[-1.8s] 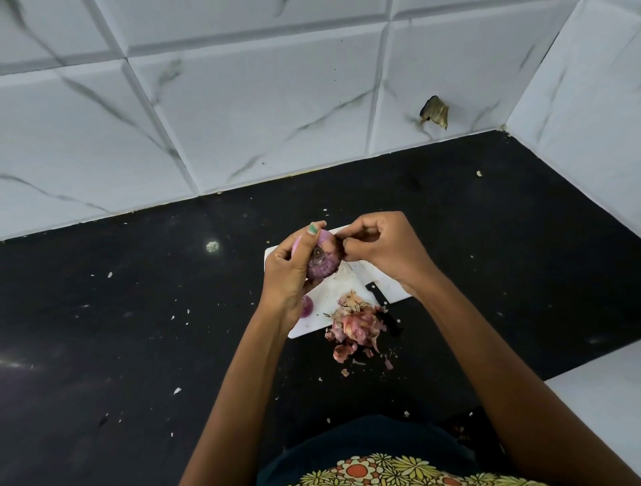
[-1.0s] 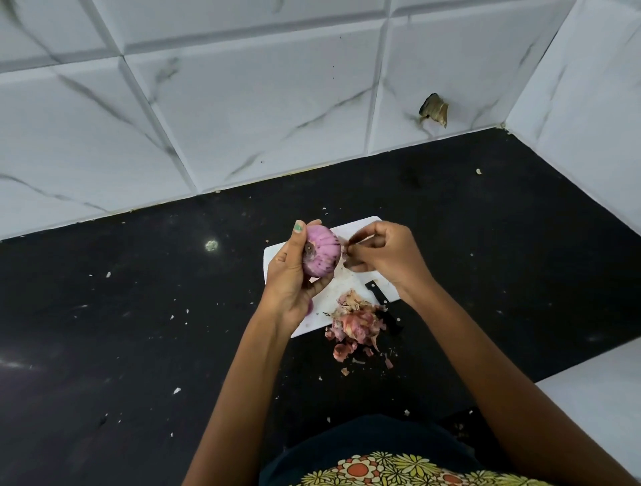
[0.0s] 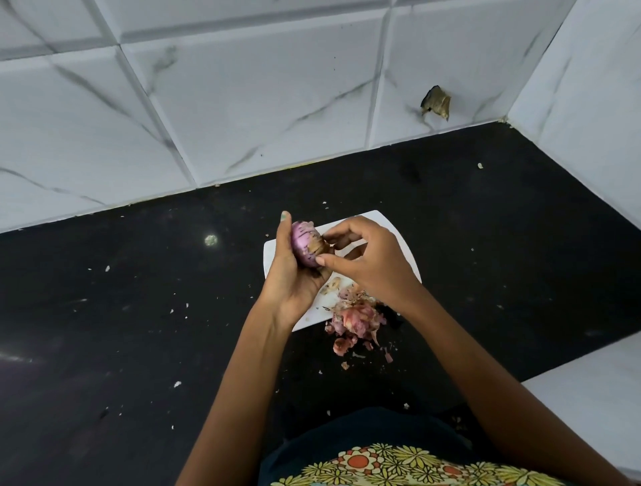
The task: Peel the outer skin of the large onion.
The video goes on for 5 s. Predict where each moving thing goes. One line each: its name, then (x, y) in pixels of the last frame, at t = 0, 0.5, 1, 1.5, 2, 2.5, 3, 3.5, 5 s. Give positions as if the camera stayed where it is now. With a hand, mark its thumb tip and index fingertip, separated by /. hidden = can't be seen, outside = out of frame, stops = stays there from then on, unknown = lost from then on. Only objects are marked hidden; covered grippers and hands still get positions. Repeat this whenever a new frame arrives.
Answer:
large purple onion: (309, 245) (305, 246) (313, 248) (314, 250) (319, 260) (320, 255) (318, 255) (313, 258) (318, 255)
left hand: (290, 213)/(325, 228) (272, 219)/(322, 227) (285, 217)/(333, 234) (291, 221)/(339, 235) (300, 226)/(332, 246) (303, 219)/(340, 236) (303, 221)/(343, 241) (296, 227)/(325, 239) (310, 222)/(360, 253)
right hand: (318, 258)/(323, 236) (321, 253)/(318, 241) (315, 257)/(318, 232) (317, 259)/(321, 241) (355, 266)/(344, 264) (322, 254)/(326, 240) (325, 254)/(327, 244) (346, 253)/(336, 248) (333, 261)/(333, 248)

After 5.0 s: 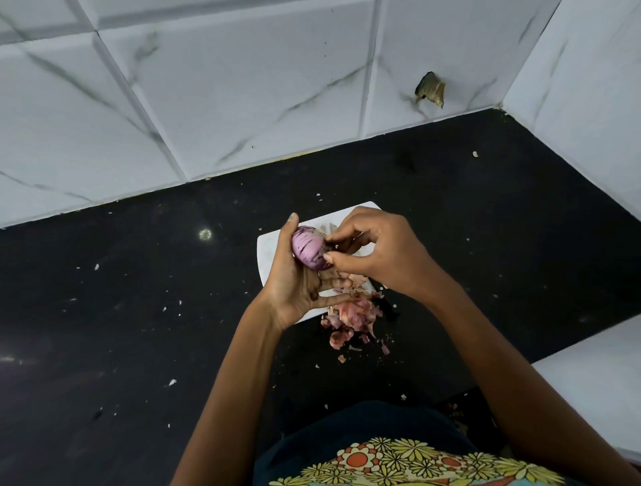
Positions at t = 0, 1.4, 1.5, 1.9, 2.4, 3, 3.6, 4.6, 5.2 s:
left hand: (303, 216)/(355, 245) (300, 230)/(352, 258) (297, 227)/(349, 256) (306, 228)/(348, 264) (301, 230)/(342, 263) (297, 226)/(341, 255) (303, 224)/(333, 262) (290, 230)/(343, 255) (304, 224)/(343, 244)
right hand: (327, 255)/(327, 241) (329, 251)/(328, 243) (320, 262)/(324, 243) (337, 254)/(339, 251) (358, 248)/(354, 245) (324, 268)/(331, 244) (334, 254)/(334, 254) (357, 243)/(358, 251) (325, 260)/(331, 247)

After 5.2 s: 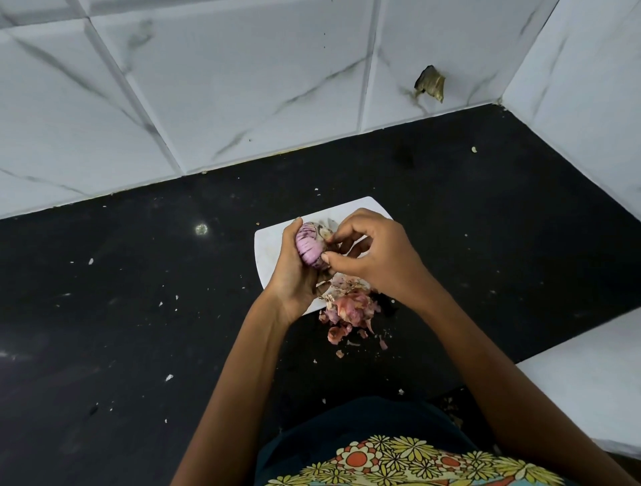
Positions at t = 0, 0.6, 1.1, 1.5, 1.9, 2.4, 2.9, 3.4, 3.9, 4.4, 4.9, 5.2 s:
large purple onion: (314, 245) (315, 247) (313, 242) (324, 247) (324, 248) (325, 259) (320, 261) (318, 270) (321, 271) (331, 272) stops
left hand: (303, 219)/(342, 239) (297, 224)/(342, 251) (301, 223)/(337, 245) (309, 225)/(349, 253) (313, 225)/(355, 245) (314, 234)/(357, 261) (310, 236)/(351, 264) (317, 239)/(338, 276) (323, 240)/(343, 275) (332, 242)/(354, 281) (287, 220)/(346, 239) (298, 224)/(353, 248)
right hand: (324, 255)/(330, 242) (345, 221)/(352, 252) (314, 244)/(314, 234) (333, 221)/(335, 228) (330, 233)/(326, 223) (378, 208)/(368, 239) (367, 219)/(357, 243) (331, 265)/(331, 253) (318, 276)/(322, 246) (328, 233)/(335, 247) (307, 264)/(327, 250) (324, 233)/(340, 251)

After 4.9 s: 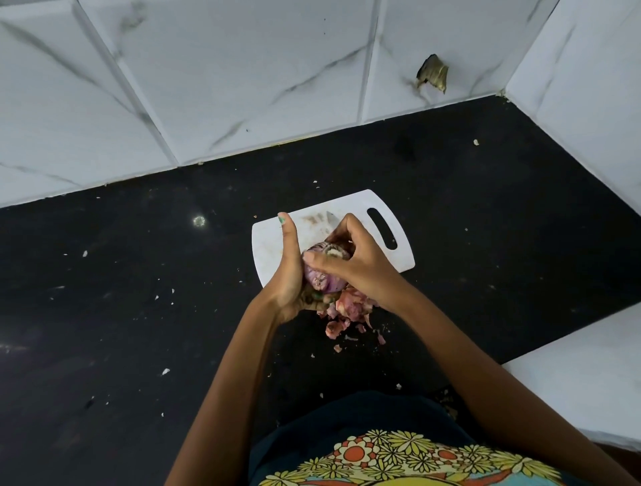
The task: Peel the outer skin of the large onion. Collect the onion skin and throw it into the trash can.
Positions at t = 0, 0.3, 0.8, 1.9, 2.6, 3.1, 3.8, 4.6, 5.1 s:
large purple onion: (327, 268) (330, 269) (327, 255) (329, 258) (312, 252) (315, 256) (331, 247) (325, 249) (321, 237)
left hand: (284, 213)/(345, 233) (295, 218)/(352, 242) (305, 231)/(341, 249) (344, 279)/(329, 229) (322, 288)/(322, 228) (311, 278)/(334, 237) (344, 273)/(325, 217) (324, 270)/(313, 219) (305, 250)/(307, 216)
right hand: (305, 258)/(326, 244) (322, 226)/(338, 246) (350, 218)/(336, 244) (375, 212)/(336, 223) (321, 265)/(325, 235) (324, 265)/(328, 237) (352, 241)/(333, 242) (343, 246)/(340, 238) (341, 249)/(326, 226)

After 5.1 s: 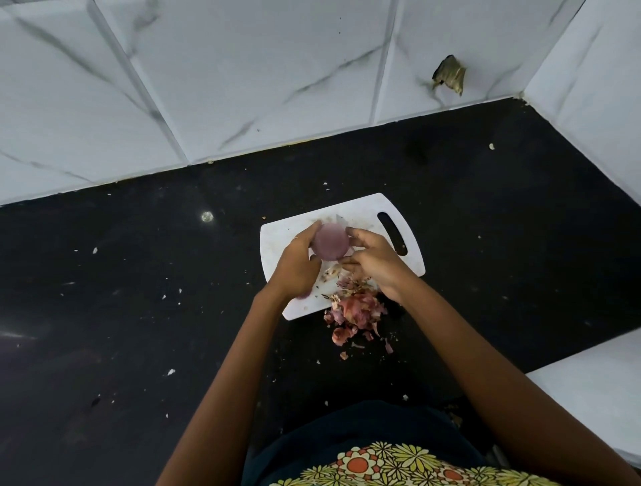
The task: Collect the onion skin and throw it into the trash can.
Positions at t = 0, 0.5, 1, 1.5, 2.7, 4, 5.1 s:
pile of onion skins: (356, 310) (356, 310) (356, 310) (359, 310) hidden (462, 319) (507, 431)
left hand: (314, 255)/(317, 220) (315, 246)/(307, 218) (343, 273)/(342, 251) (344, 287)/(339, 262) (361, 289)/(348, 270) (413, 284)/(451, 267) (505, 402)/(514, 416)
right hand: (351, 255)/(336, 231) (365, 250)/(357, 229) (375, 261)/(371, 254) (365, 286)/(344, 270) (353, 296)/(352, 273) (481, 302)/(468, 280) (513, 430)/(509, 421)

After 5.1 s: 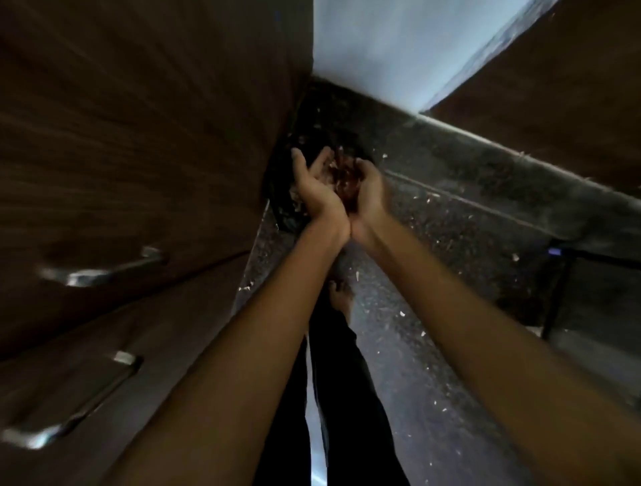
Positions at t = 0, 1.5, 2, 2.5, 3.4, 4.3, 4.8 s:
pile of onion skins: (340, 178) (333, 197) hidden hidden hidden hidden hidden
left hand: (300, 149)/(335, 149) (302, 128)/(321, 133) unknown
right hand: (350, 166)/(335, 163) (338, 144)/(319, 147) unknown

